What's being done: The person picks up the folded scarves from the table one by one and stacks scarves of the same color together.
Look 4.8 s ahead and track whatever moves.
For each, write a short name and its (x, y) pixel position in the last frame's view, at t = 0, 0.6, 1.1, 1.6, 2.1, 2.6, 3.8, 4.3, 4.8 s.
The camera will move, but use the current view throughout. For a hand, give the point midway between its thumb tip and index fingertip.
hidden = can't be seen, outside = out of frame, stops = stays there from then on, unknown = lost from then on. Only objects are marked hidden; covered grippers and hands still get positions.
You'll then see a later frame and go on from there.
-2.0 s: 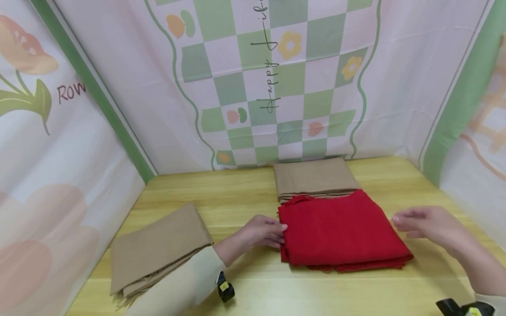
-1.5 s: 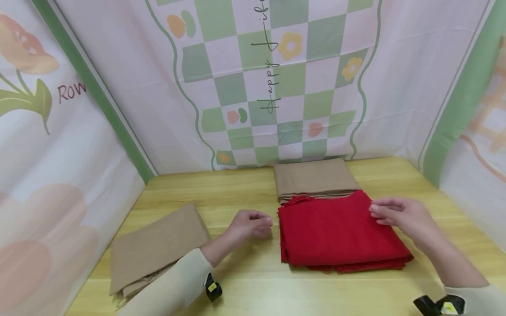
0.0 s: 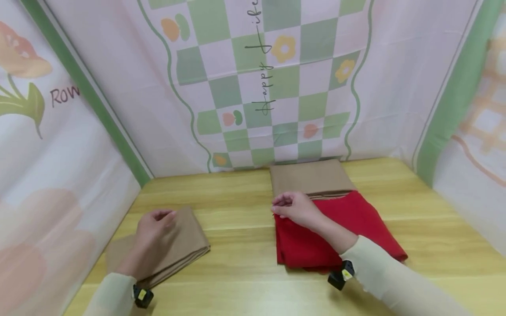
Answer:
left hand: (185, 212) (143, 228) (135, 238) (134, 248) (129, 251) (126, 248) (129, 251) (130, 251) (123, 237)
right hand: (283, 206) (246, 212) (225, 222) (217, 228) (213, 234) (210, 235) (206, 239) stops

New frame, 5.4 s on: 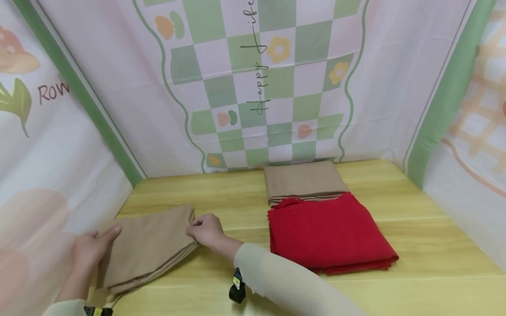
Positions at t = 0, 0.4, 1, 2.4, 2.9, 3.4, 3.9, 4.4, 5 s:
folded tan scarf: (148, 246) (151, 241) (158, 233) (181, 222) (190, 222) (195, 225) (198, 227) (199, 231) (199, 233)
left hand: (121, 229) (122, 224) (129, 214) (158, 201) (169, 201) (176, 207) (178, 209) (178, 212) (177, 215)
right hand: (197, 232) (198, 226) (203, 218) (227, 212) (235, 214) (242, 218) (244, 225) (245, 229) (247, 236)

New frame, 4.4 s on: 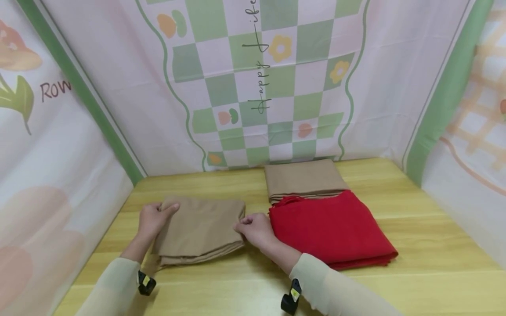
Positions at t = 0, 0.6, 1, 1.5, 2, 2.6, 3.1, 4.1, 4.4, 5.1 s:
left hand: (180, 210) (179, 213) (179, 216) (180, 217) (178, 218) (180, 217) (181, 218) (178, 202) (185, 197) (220, 181)
right hand: (246, 227) (248, 233) (249, 238) (248, 239) (248, 242) (248, 238) (248, 240) (264, 212) (276, 201) (310, 187)

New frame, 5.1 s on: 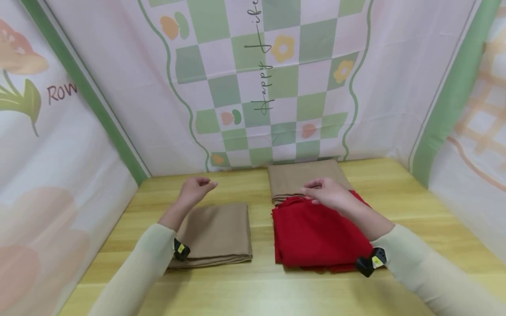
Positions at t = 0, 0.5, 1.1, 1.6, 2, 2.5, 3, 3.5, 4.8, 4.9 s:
left hand: (223, 181) (251, 179) (274, 183) (282, 190) (286, 193) (287, 192) (289, 191) (289, 191) (287, 186) (286, 185)
right hand: (313, 189) (340, 173) (363, 176) (359, 176) (359, 178) (356, 183) (356, 186) (356, 185) (354, 179) (354, 177)

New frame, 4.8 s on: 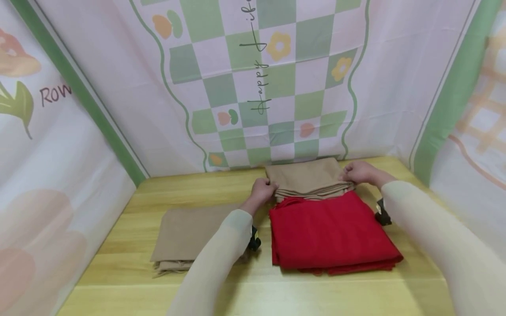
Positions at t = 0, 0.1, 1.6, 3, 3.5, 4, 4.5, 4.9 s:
folded tan scarf: (308, 177) (307, 177) (297, 175) (274, 179) (264, 183) (254, 187) (244, 190) (235, 192)
left hand: (284, 187) (284, 186) (276, 172) (253, 172) (243, 175) (231, 179) (223, 180) (215, 180)
right hand: (353, 179) (353, 177) (334, 161) (313, 164) (305, 167) (296, 172) (285, 175) (277, 177)

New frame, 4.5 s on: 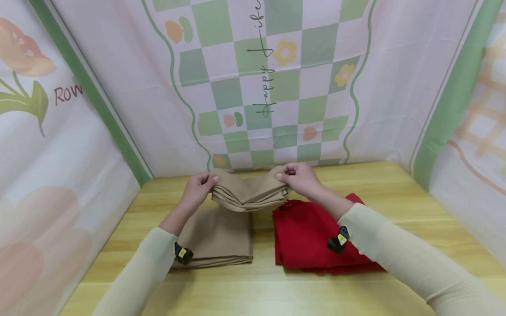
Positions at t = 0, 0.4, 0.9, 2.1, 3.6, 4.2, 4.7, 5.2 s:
folded tan scarf: (249, 190) (241, 192) (230, 196) (205, 207) (203, 220) (203, 223) stops
left hand: (228, 180) (221, 180) (210, 182) (183, 198) (178, 214) (176, 229) (176, 238) (170, 243)
right hand: (289, 176) (281, 178) (271, 180) (247, 193) (248, 213) (256, 221) (257, 227) (257, 233)

